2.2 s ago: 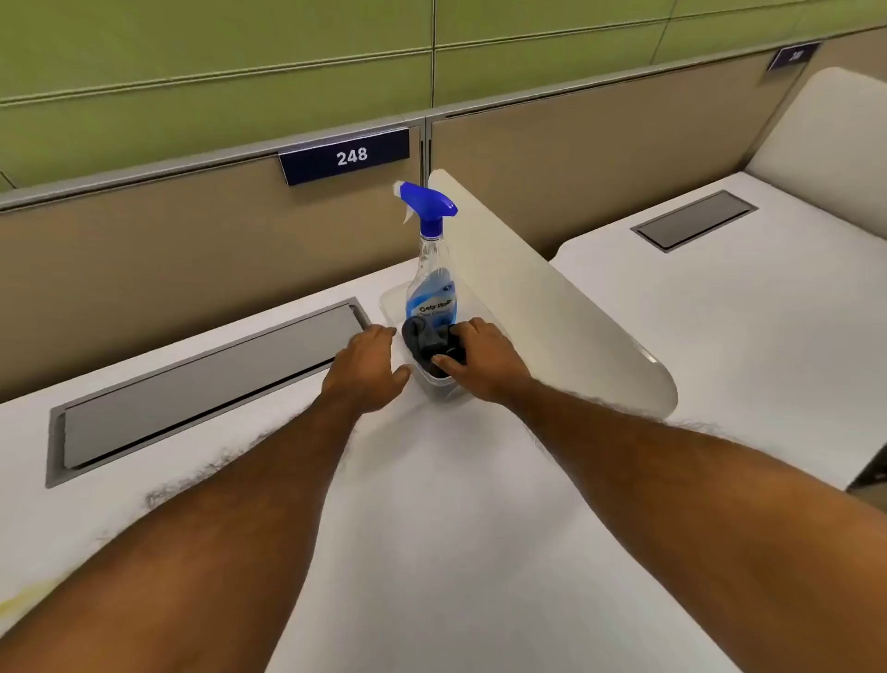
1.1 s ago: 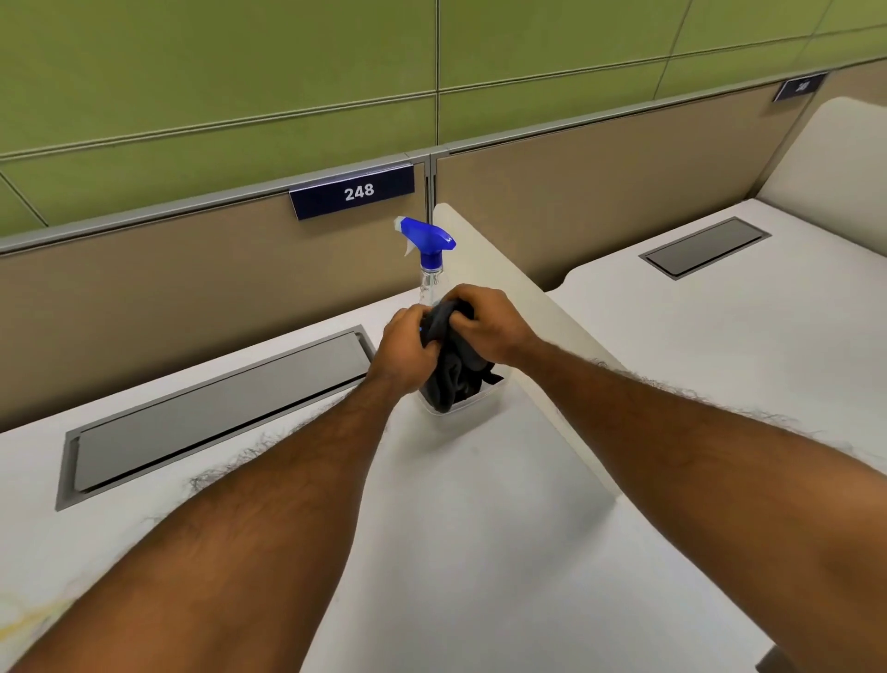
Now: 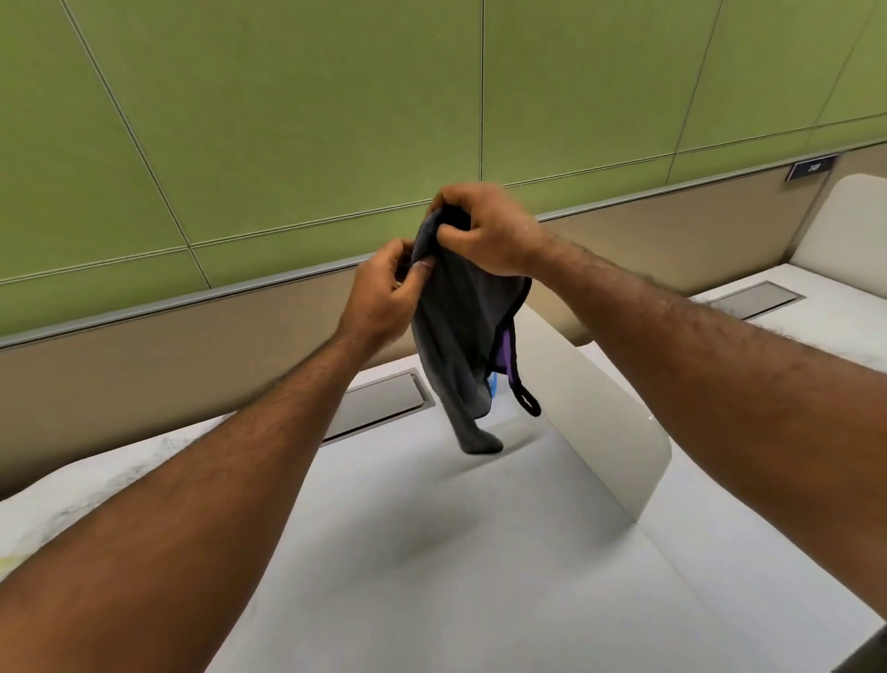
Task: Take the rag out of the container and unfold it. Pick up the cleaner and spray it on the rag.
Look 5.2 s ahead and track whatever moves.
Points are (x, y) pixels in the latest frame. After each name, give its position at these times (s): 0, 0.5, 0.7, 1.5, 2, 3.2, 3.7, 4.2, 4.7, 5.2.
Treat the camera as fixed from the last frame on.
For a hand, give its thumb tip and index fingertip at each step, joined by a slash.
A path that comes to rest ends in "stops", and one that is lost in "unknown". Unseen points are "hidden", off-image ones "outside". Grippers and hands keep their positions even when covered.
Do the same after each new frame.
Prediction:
grey and purple rag: (464, 326) (389, 364) (382, 377) (373, 407) (370, 399) (352, 358) (329, 379) (325, 405) (306, 405) (325, 410)
spray bottle of blue cleaner: (493, 383) (493, 383) (493, 383) (493, 383) (493, 383) (460, 327) (437, 337) (411, 498) (418, 533) (460, 461)
left hand: (427, 259)/(430, 260) (377, 225)/(381, 243) (349, 233)/(360, 243) (324, 306)/(331, 314) (319, 294)/(329, 290) (313, 276)/(330, 248) (288, 270)/(288, 232) (269, 269)/(269, 229) (257, 264)/(259, 221) (271, 274)/(275, 234)
right hand: (447, 227)/(433, 225) (503, 305)/(483, 313) (425, 420)/(419, 409) (411, 350)/(416, 355) (424, 346)/(432, 347) (462, 321)/(473, 313) (452, 333)/(447, 309) (381, 447)/(392, 451) (382, 467)/(391, 461) (434, 402)/(437, 384)

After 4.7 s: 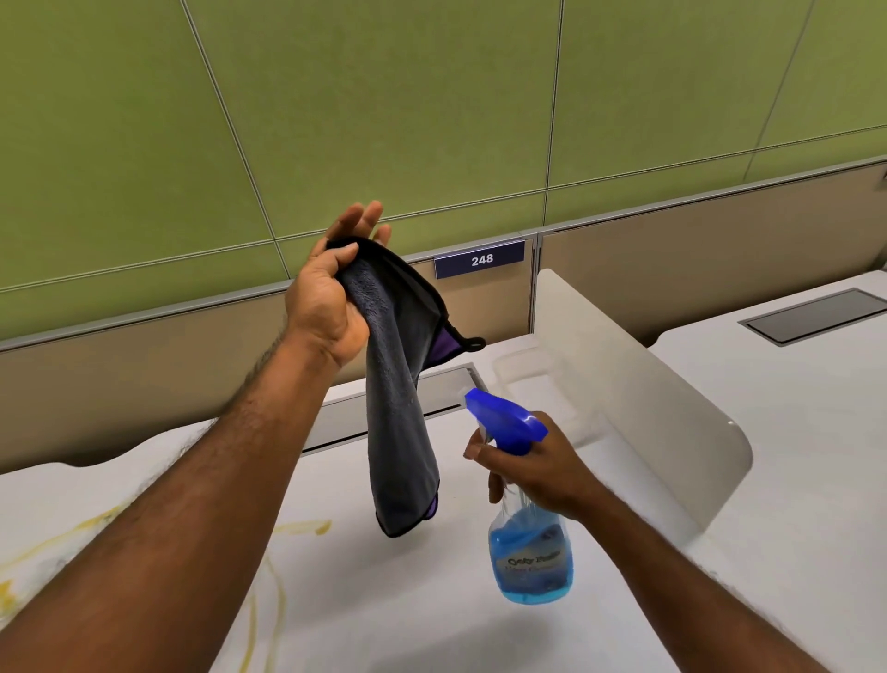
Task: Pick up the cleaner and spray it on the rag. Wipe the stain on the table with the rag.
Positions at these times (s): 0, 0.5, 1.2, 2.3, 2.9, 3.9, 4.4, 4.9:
grey and purple rag: (396, 386) (412, 392) (419, 387) (393, 412) (254, 512) (247, 564) (149, 594) (53, 566)
spray bottle of blue cleaner: (523, 505) (550, 449) (554, 356) (552, 371) stops
left hand: (360, 254)/(365, 214) (369, 263)/(377, 226) (394, 292)/(407, 261) (344, 292)/(355, 252) (128, 398)/(138, 383) (140, 576)/(117, 547) (43, 602)/(40, 562) outside
right hand: (466, 448)/(475, 444) (513, 391)/(515, 375) (532, 312)/(543, 310) (420, 429)/(429, 414) (283, 480)/(289, 481) (255, 496)/(269, 499) (217, 542)/(213, 496) (137, 496)/(138, 484)

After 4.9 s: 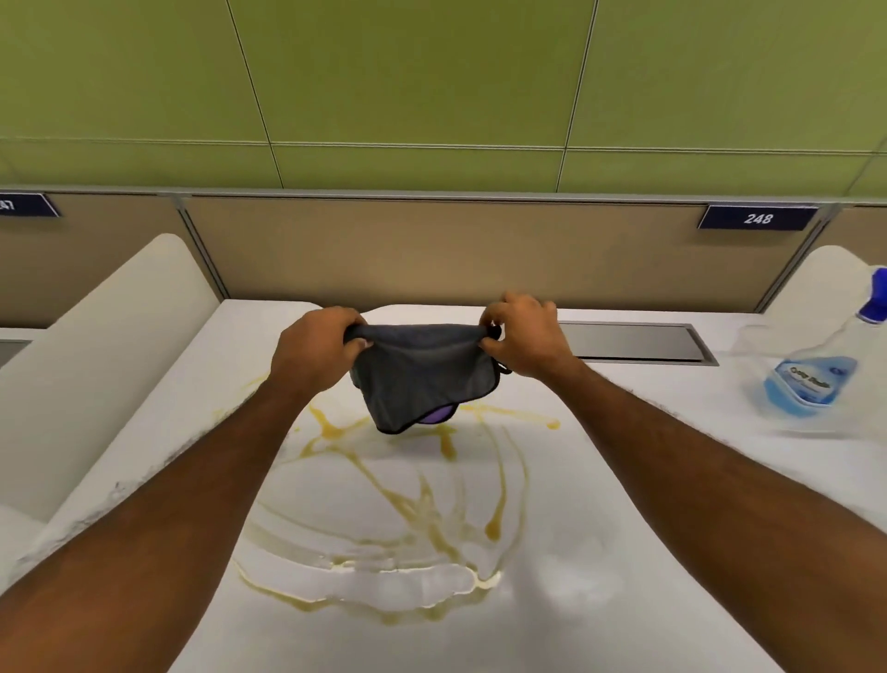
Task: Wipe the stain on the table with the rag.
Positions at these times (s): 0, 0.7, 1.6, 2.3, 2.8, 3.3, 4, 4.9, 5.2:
grey and purple rag: (423, 372) (426, 479) (471, 475) (469, 474) (431, 507) (399, 523) (371, 546) (321, 552) (278, 547)
left hand: (362, 338)/(363, 333) (376, 546)/(380, 535) (348, 552)/(330, 522) (346, 523)/(334, 485) (325, 528)/(325, 483) (303, 530)/(309, 485) (237, 544)/(253, 502) (131, 559)/(147, 517) (121, 566)/(144, 520)
right hand: (485, 340)/(484, 330) (504, 526)/(495, 510) (432, 510)/(440, 464) (415, 511)/(426, 465) (371, 537)/(397, 489) (336, 552)/(368, 502) (324, 587)/(348, 531) (262, 598)/(292, 537) (206, 588)/(251, 527)

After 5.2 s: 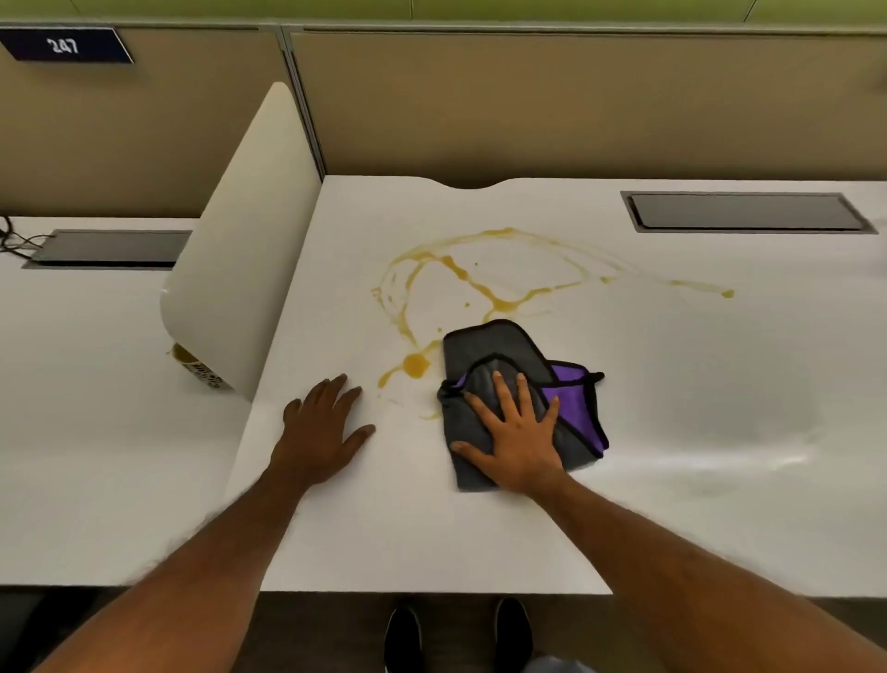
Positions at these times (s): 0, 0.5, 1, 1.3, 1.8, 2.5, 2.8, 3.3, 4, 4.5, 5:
grey and purple rag: (513, 404) (488, 395) (444, 372) (509, 365) (503, 352) (499, 349) (459, 350) (458, 328) (436, 313) (435, 290) (477, 262)
left hand: (370, 424)/(354, 388) (364, 423)/(355, 391) (341, 403)/(338, 370) (338, 402)/(337, 370) (335, 400)/(337, 372) (331, 387)/(328, 359) (348, 360)/(337, 332) (362, 343)/(343, 318) stops
right hand: (458, 441)/(470, 390) (428, 425)/(448, 382) (383, 398)/(404, 360) (455, 365)/(476, 343) (455, 357)/(477, 335) (439, 360)/(466, 333) (425, 378)/(430, 344) (420, 364)/(424, 330) (399, 343)/(393, 313) (395, 314)/(398, 286) (429, 265)/(447, 245)

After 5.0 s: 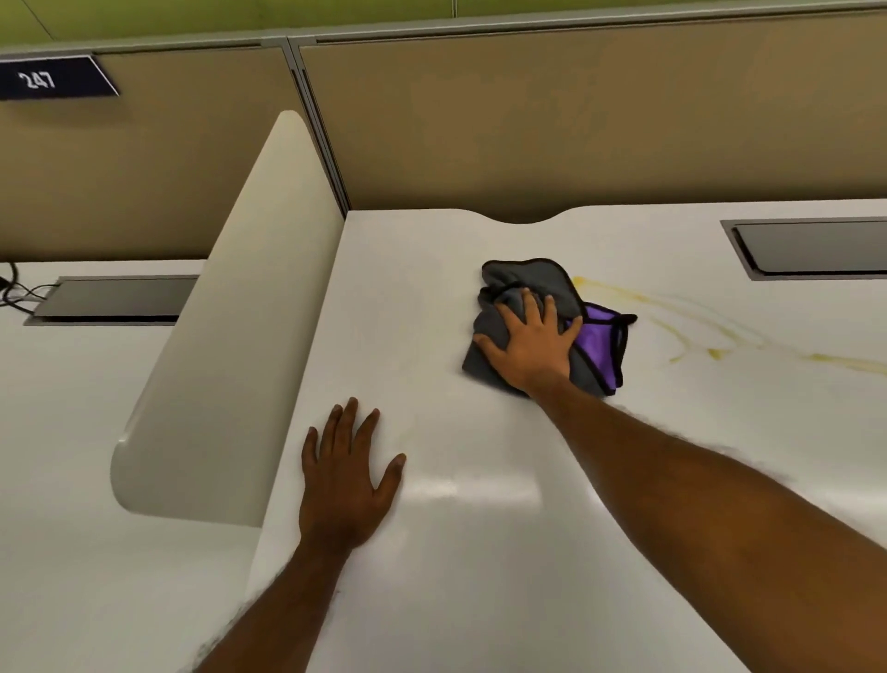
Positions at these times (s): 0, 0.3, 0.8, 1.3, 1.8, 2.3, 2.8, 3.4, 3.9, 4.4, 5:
grey and purple rag: (541, 330) (484, 383) (505, 389) (546, 356) (616, 338) (648, 344) (686, 339) (685, 327) (676, 339) (736, 348) (768, 372)
left hand: (396, 456)/(374, 412) (397, 456)/(375, 413) (407, 422)/(385, 391) (413, 419)/(390, 387) (467, 412)/(444, 367) (498, 396)/(476, 354) (497, 396)/(475, 356) (498, 393)/(475, 354) (584, 367)/(564, 331) (585, 369)/(566, 331) (597, 375)/(572, 337)
right hand: (480, 336)/(500, 305) (450, 422)/(440, 379) (468, 434)/(456, 387) (494, 385)/(498, 342) (551, 340)/(571, 310) (581, 338)/(607, 310) (628, 328)/(655, 305) (626, 324)/(646, 297) (627, 350)/(634, 315) (675, 359)/(684, 322) (698, 379)/(713, 344)

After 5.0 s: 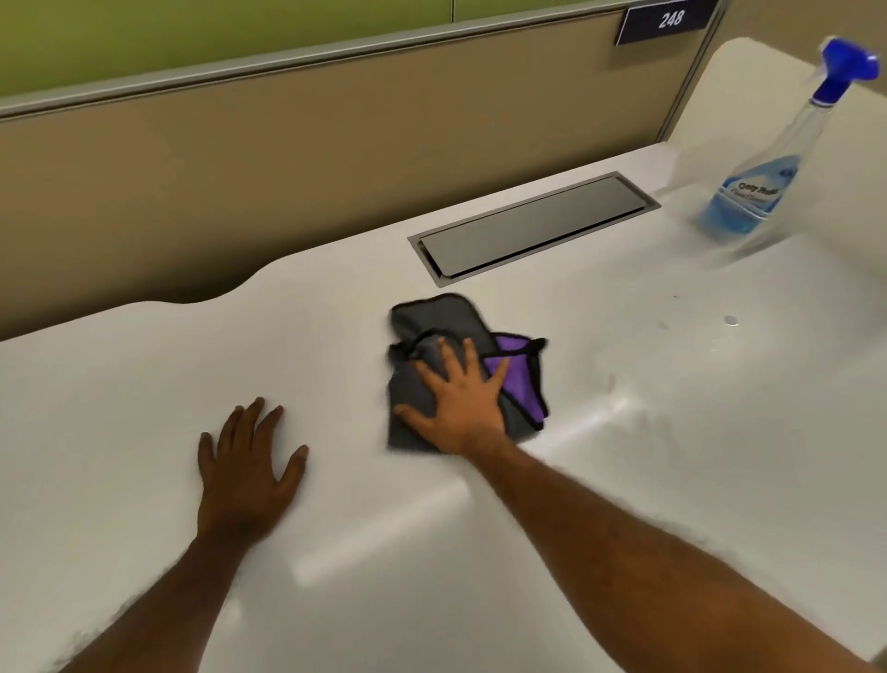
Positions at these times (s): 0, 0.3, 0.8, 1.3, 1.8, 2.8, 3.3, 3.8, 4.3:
grey and purple rag: (460, 375) (533, 368) (445, 419) (592, 368) (575, 409) (677, 434) (702, 473) (618, 565) (691, 461)
left hand: (301, 449)/(278, 411) (300, 447)/(280, 411) (298, 455)/(287, 418) (336, 471)/(330, 448) (406, 473)/(387, 444) (506, 554)/(467, 510) (524, 573)/(477, 522) (507, 607)/(463, 556) (563, 546)/(516, 502)
right hand: (402, 408)/(416, 363) (488, 385)/(500, 347) (395, 461)/(403, 409) (538, 383)/(554, 347) (552, 448)/(535, 402) (619, 476)/(616, 418) (661, 514)/(650, 457) (602, 662)/(566, 573) (652, 508)/(633, 461)

